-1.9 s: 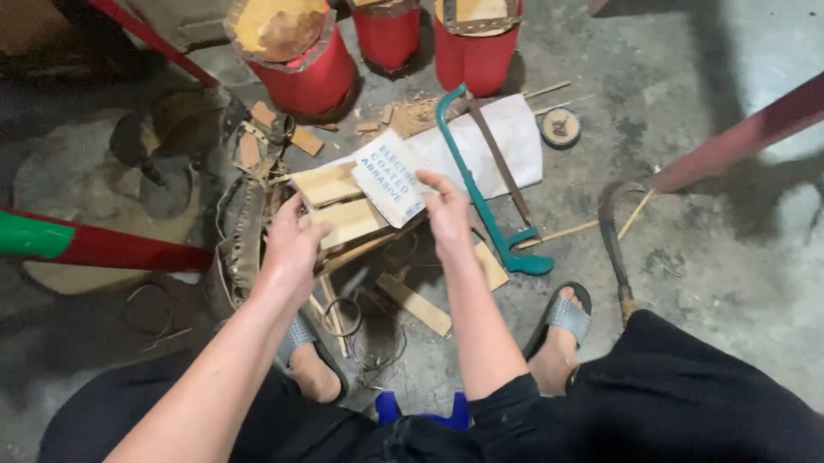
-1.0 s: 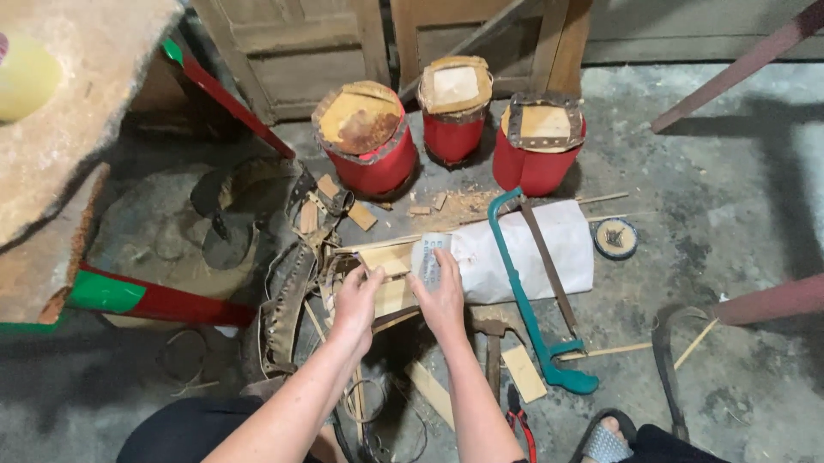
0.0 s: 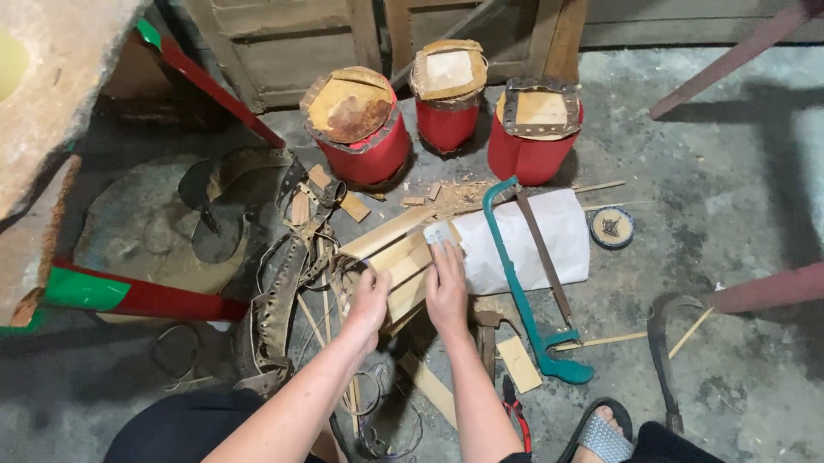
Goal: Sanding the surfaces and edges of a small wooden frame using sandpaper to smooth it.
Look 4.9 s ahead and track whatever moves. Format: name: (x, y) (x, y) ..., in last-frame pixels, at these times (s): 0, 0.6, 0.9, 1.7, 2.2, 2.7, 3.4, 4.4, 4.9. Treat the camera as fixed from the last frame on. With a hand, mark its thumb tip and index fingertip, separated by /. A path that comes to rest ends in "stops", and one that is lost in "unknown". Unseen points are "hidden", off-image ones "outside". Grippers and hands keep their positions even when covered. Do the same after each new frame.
slatted wooden drum frame: (397, 268) (396, 257) (396, 265) (411, 272) (403, 272) (419, 270) (410, 270) (416, 266) (408, 262)
sandpaper sheet: (440, 240) (401, 262) (427, 248) (450, 246) (443, 242) (474, 240) (442, 251) (466, 244) (445, 251)
left hand: (388, 271)/(383, 272) (365, 260)/(358, 264) (373, 264)/(365, 267) (403, 287)/(393, 286) (383, 276)/(378, 280) (422, 306)/(415, 284) (417, 306)/(412, 285) (410, 315)/(408, 293) (416, 264)/(385, 242)
right hand: (433, 267)/(432, 245) (404, 289)/(398, 266) (419, 276)/(416, 255) (449, 276)/(448, 258) (444, 272)/(447, 252) (473, 277)/(471, 253) (442, 278)/(433, 256) (460, 274)/(458, 244) (440, 282)/(433, 253)

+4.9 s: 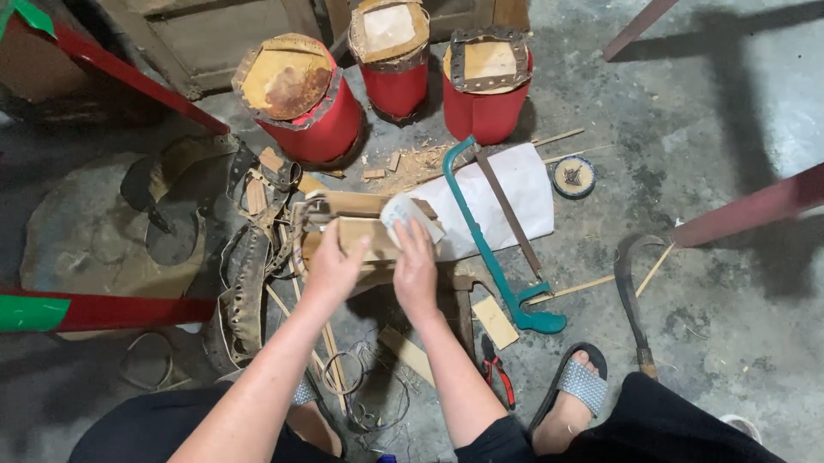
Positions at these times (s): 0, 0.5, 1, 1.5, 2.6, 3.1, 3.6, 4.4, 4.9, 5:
slatted wooden drum frame: (368, 235) (370, 249) (371, 255) (369, 251) (367, 239) (374, 240) (366, 243) (364, 251) (359, 246) (359, 244)
sandpaper sheet: (408, 220) (370, 230) (418, 219) (398, 224) (412, 224) (366, 238) (417, 226) (438, 216) (396, 228) (408, 224)
left hand: (375, 237)/(343, 217) (361, 264)/(354, 253) (372, 271)/(371, 255) (371, 271)/(370, 255) (371, 261)/(366, 264) (362, 264)/(363, 264) (356, 250)/(326, 223) (362, 241)/(353, 233) (344, 235)/(349, 237) (349, 237)/(350, 238)
right hand: (406, 251)/(395, 224) (381, 265)/(356, 238) (425, 249)/(409, 225) (404, 257)/(386, 231) (413, 255)/(405, 224) (378, 263)/(361, 237) (423, 252)/(416, 225) (442, 243)/(444, 213) (408, 255)/(390, 226) (416, 253)/(405, 224)

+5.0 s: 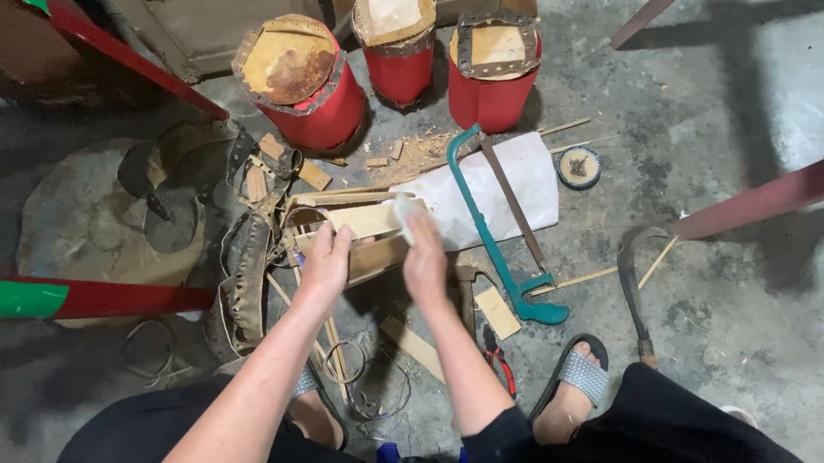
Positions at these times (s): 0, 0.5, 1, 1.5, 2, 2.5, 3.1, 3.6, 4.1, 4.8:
sandpaper sheet: (409, 216) (366, 239) (404, 223) (425, 216) (401, 209) (355, 236) (407, 213) (380, 222) (385, 224) (413, 214)
left hand: (350, 228)/(351, 230) (332, 223)/(333, 226) (337, 235)/(336, 236) (352, 241)/(350, 232) (371, 263)/(367, 233) (360, 270)/(361, 248) (340, 226)/(327, 218) (337, 238)/(310, 219) (352, 248)/(337, 221) (359, 237)/(358, 238)
right hand: (418, 245)/(406, 215) (377, 266)/(350, 238) (414, 247)/(400, 222) (431, 235)/(424, 213) (408, 242)/(396, 209) (360, 256)/(341, 233) (411, 245)/(398, 217) (388, 250)/(371, 224) (390, 248)/(374, 230) (415, 245)/(404, 214)

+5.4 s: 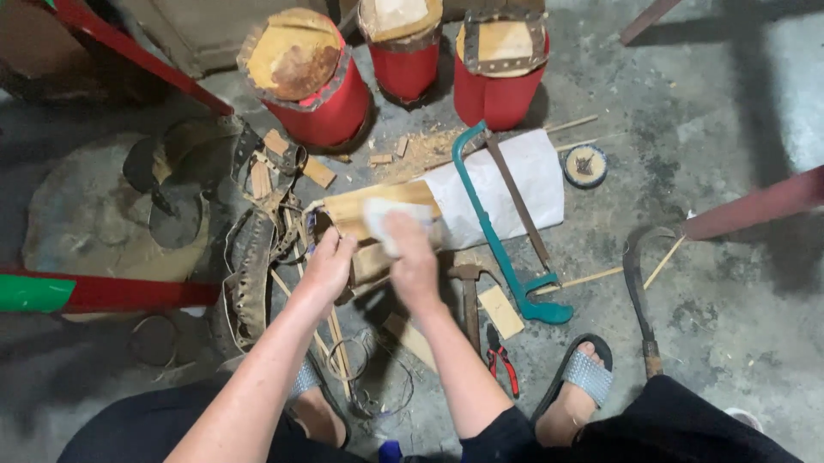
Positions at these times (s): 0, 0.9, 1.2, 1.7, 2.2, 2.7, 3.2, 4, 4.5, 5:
sandpaper sheet: (395, 221) (421, 205) (380, 223) (409, 213) (466, 208) (392, 217) (430, 216) (448, 199) (411, 214) (360, 236)
left hand: (363, 234)/(364, 243) (380, 257)/(374, 257) (376, 249)/(368, 254) (381, 255)/(381, 254) (368, 256)/(372, 246) (372, 267)/(371, 258) (367, 265)/(364, 249) (351, 237)/(349, 231) (356, 257)/(356, 247) (365, 259)/(363, 239)
right hand: (406, 245)/(383, 222) (426, 236)/(417, 209) (398, 257)/(369, 225) (425, 247)/(404, 218) (471, 224)/(466, 212) (397, 244)/(375, 217) (426, 241)/(417, 213) (455, 225)/(448, 197) (417, 243)/(404, 218) (373, 259)/(348, 240)

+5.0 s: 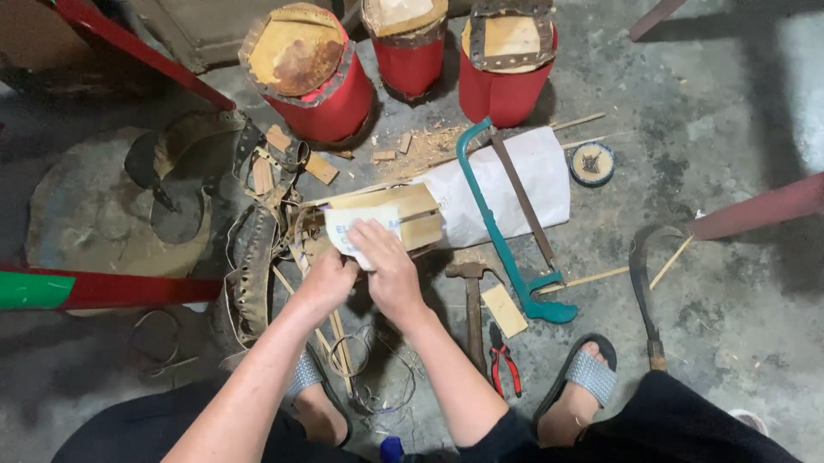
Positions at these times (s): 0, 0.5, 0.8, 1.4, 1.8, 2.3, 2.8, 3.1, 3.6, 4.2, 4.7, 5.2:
slatted wooden drum frame: (373, 225) (371, 235) (373, 236) (371, 235) (372, 235) (377, 247) (374, 243) (376, 244) (375, 255) (370, 232) stops
sandpaper sheet: (360, 231) (423, 213) (406, 213) (416, 209) (426, 215) (424, 214) (376, 228) (374, 231) (427, 218) (373, 222) (397, 217) (452, 211)
left hand: (365, 256)/(363, 235) (372, 242)/(361, 233) (374, 249)/(372, 242) (371, 257)/(363, 248) (363, 247)/(343, 236) (362, 250)/(361, 240) (370, 256)/(367, 246) (370, 257)/(365, 248) (352, 248)/(353, 243) (365, 250)/(358, 246) (361, 249)/(356, 237) (367, 276)/(370, 260)
right hand: (374, 255)/(348, 236) (429, 240)/(422, 213) (410, 237)/(395, 215) (418, 229)/(405, 213) (423, 241)/(416, 211) (425, 239)/(414, 214) (377, 246)/(358, 231) (382, 253)/(361, 235) (435, 236)/(425, 217) (371, 246)/(358, 223) (396, 238)/(382, 218) (451, 222)/(453, 214)

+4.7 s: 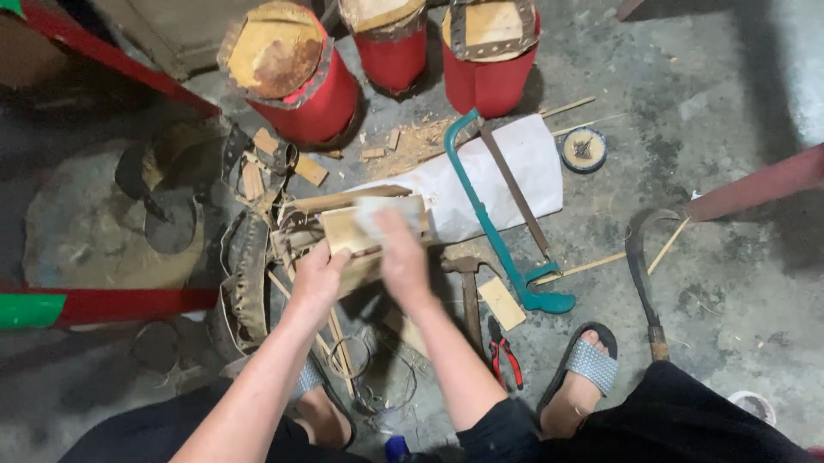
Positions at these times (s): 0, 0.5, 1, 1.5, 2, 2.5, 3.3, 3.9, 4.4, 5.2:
slatted wooden drum frame: (355, 237) (360, 236) (345, 234) (344, 240) (343, 234) (339, 235) (323, 219) (362, 230) (362, 229) (362, 237)
sandpaper sheet: (386, 216) (443, 206) (370, 219) (408, 227) (403, 225) (394, 228) (442, 195) (369, 220) (368, 221) (399, 199)
left hand: (351, 251)/(346, 239) (360, 276)/(363, 260) (349, 262)/(351, 254) (342, 248)/(319, 246) (357, 246)/(340, 227) (346, 229)/(315, 201) (300, 221)/(293, 211) (339, 218)/(330, 207) (333, 225)/(318, 216) (361, 240)/(343, 218)
right hand: (387, 237)/(372, 218) (443, 218)/(445, 210) (378, 250)/(358, 224) (412, 242)/(412, 229) (410, 244)/(407, 231) (405, 249)/(396, 236) (435, 209)/(430, 193) (367, 246)/(348, 218) (373, 247)/(349, 221) (411, 220)/(398, 203)

